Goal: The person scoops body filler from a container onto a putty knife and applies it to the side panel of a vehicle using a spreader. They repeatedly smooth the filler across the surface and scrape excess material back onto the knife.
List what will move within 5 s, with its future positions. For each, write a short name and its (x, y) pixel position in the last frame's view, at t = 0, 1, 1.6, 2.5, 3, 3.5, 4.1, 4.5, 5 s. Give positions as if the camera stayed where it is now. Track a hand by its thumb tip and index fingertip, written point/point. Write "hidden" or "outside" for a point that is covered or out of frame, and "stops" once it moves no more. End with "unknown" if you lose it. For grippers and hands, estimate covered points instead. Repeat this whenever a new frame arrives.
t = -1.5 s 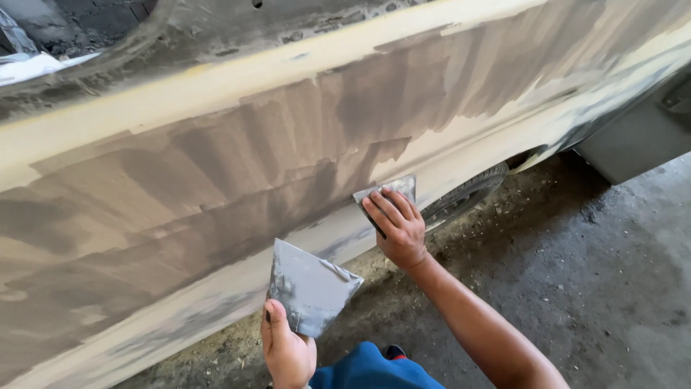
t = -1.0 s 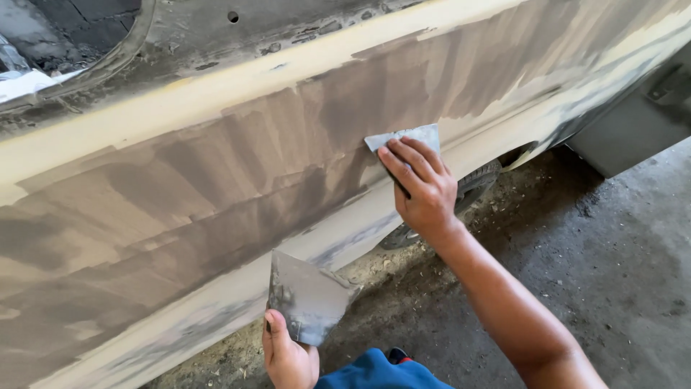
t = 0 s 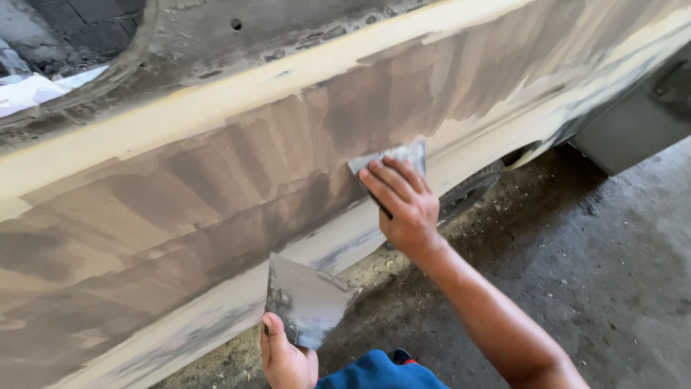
wide metal putty blade: (302, 298) (314, 298) (338, 299) (324, 287) (313, 298) (318, 293) (305, 294) (300, 296) (322, 291)
flat metal filler spreader: (390, 171) (404, 185) (419, 152) (373, 223) (411, 152) (376, 155) (370, 154) (367, 183) (386, 186)
left hand: (263, 317)/(278, 294) (269, 319)/(284, 294) (299, 322)/(309, 297) (284, 297)/(301, 278) (272, 309)/(289, 287) (275, 306)/(292, 282) (261, 310)/(279, 286) (257, 312)/(276, 289) (281, 299)/(297, 285)
right hand: (377, 186)/(364, 173) (392, 196)/(382, 184) (407, 170)/(398, 150) (377, 228)/(373, 206) (405, 170)/(391, 153) (376, 179)/(353, 160) (365, 186)/(344, 170) (366, 202)/(346, 188) (384, 198)/(367, 183)

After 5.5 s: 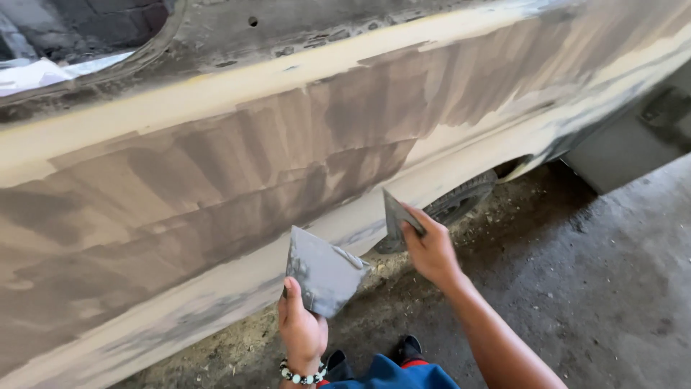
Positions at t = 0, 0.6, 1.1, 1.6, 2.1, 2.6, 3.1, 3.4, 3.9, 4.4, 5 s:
wide metal putty blade: (322, 270) (352, 255) (371, 264) (367, 277) (364, 287) (353, 291) (348, 280) (356, 285) (353, 284) (360, 280) (351, 284)
flat metal filler spreader: (398, 220) (413, 264) (400, 273) (396, 251) (430, 137) (419, 164) (402, 186) (433, 126) (401, 185) (424, 163) (419, 151)
left hand: (286, 280)/(304, 263) (332, 278)/(341, 268) (364, 285)/(361, 257) (381, 283)/(367, 253) (342, 290)/(353, 289) (323, 290)/(338, 305) (317, 276)/(332, 272) (320, 277)/(333, 272) (317, 279)/(330, 277) (326, 271)/(338, 269) (316, 276)/(330, 275)
right hand: (404, 227)/(399, 208) (423, 258)/(417, 238) (405, 262)/(395, 243) (402, 240)/(393, 225) (446, 150)/(435, 133) (405, 174)/(399, 164) (404, 196)/(393, 186) (435, 141)/(422, 121) (398, 194)/(388, 183) (409, 171)/(404, 159) (407, 162)/(402, 148)

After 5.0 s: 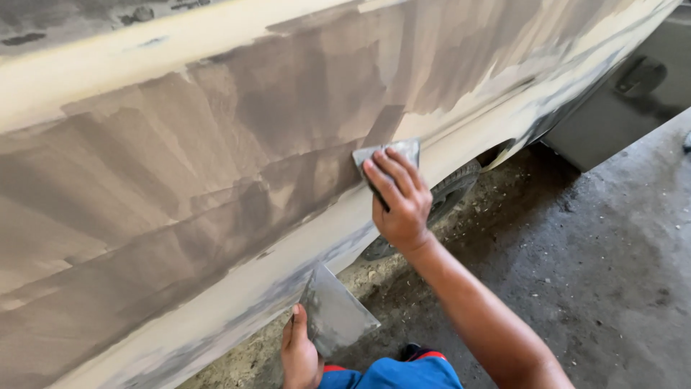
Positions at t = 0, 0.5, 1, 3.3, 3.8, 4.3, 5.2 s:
wide metal putty blade: (335, 312) (321, 324) (303, 348) hidden (346, 331) (344, 322) (342, 321)
flat metal filler spreader: (388, 164) (359, 210) (314, 235) (411, 138) (378, 191) (395, 124) (353, 214)
left hand: (295, 309)/(311, 304) (281, 319)/(296, 314) (265, 340)/(280, 338) unknown
right hand: (377, 177)/(369, 162) (369, 225)/(360, 211) (320, 255)/(318, 221) (408, 155)/(395, 141) (382, 207)/(366, 194) (395, 144)/(374, 121) (354, 227)/(336, 216)

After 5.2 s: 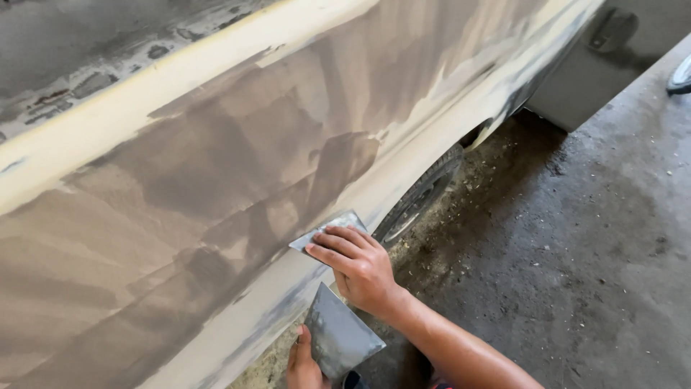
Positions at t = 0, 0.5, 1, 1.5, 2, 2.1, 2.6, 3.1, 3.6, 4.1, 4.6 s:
wide metal putty blade: (339, 334) (331, 337) (344, 325) (336, 325) (334, 321) (333, 325) (323, 336) (310, 350) (279, 371) outside outside
flat metal filler spreader: (329, 238) (368, 153) (345, 218) (389, 152) (360, 206) (348, 225) (354, 212) (324, 272) (335, 318) (331, 388) outside
left hand: (300, 329)/(314, 329) (296, 331)/(310, 338) (306, 316)/(317, 320) (297, 320)/(313, 322) (296, 317)/(312, 313) (294, 315)/(311, 311) (284, 335)/(299, 328) (269, 356)/(285, 343) outside/(255, 382) outside outside
right hand: (332, 252)/(311, 243) (375, 171)/(347, 143) (336, 235)/(322, 223) (398, 167)/(385, 151) (354, 217)/(343, 206) (342, 238)/(331, 227) (357, 225)/(351, 204) (334, 274)/(326, 258) (352, 311)/(335, 295) outside/(326, 379) outside

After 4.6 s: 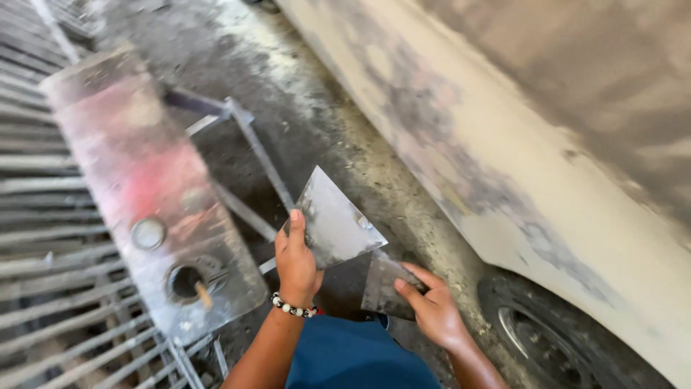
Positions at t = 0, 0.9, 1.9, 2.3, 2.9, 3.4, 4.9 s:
wide metal putty blade: (335, 223) (245, 349) (256, 369) (258, 376) (235, 358) (221, 354) (229, 346)
flat metal filler spreader: (389, 286) (270, 334) (265, 334) (283, 317) (237, 360) outside hidden
left hand: (295, 213)/(318, 209) (210, 367)/(227, 345) outside/(242, 374) outside/(239, 379) (205, 384)/(217, 358) (200, 367)/(203, 337) (212, 357)/(233, 331)
right hand: (399, 283)/(397, 270) (286, 350)/(263, 346) (278, 328)/(265, 326) (276, 309)/(273, 301) (244, 358)/(233, 347) outside/(220, 383) (246, 374)/(217, 361)

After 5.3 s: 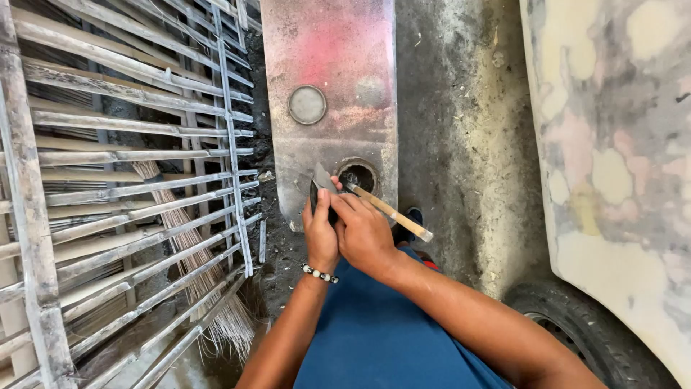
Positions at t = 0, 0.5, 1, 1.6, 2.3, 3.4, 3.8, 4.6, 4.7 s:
wide metal putty blade: (322, 186) (326, 184) (327, 206) (346, 248) (371, 223) (375, 222) (375, 223) stops
flat metal filler spreader: hidden hidden (363, 189) (389, 193) (388, 194) (392, 208) stops
left hand: (318, 191)/(334, 179) (331, 192)/(341, 181) (308, 196)/(315, 187) (339, 220)/(341, 221) (368, 199)/(377, 201) (367, 204)/(373, 206) (367, 206)/(374, 205) (371, 207)/(377, 211) (373, 207)/(378, 211)
right hand: (339, 216)/(326, 193) (341, 207)/(333, 189) (368, 186)/(370, 177) (386, 160)/(391, 157) (380, 165)/(390, 173) (378, 179)/(380, 199) stops

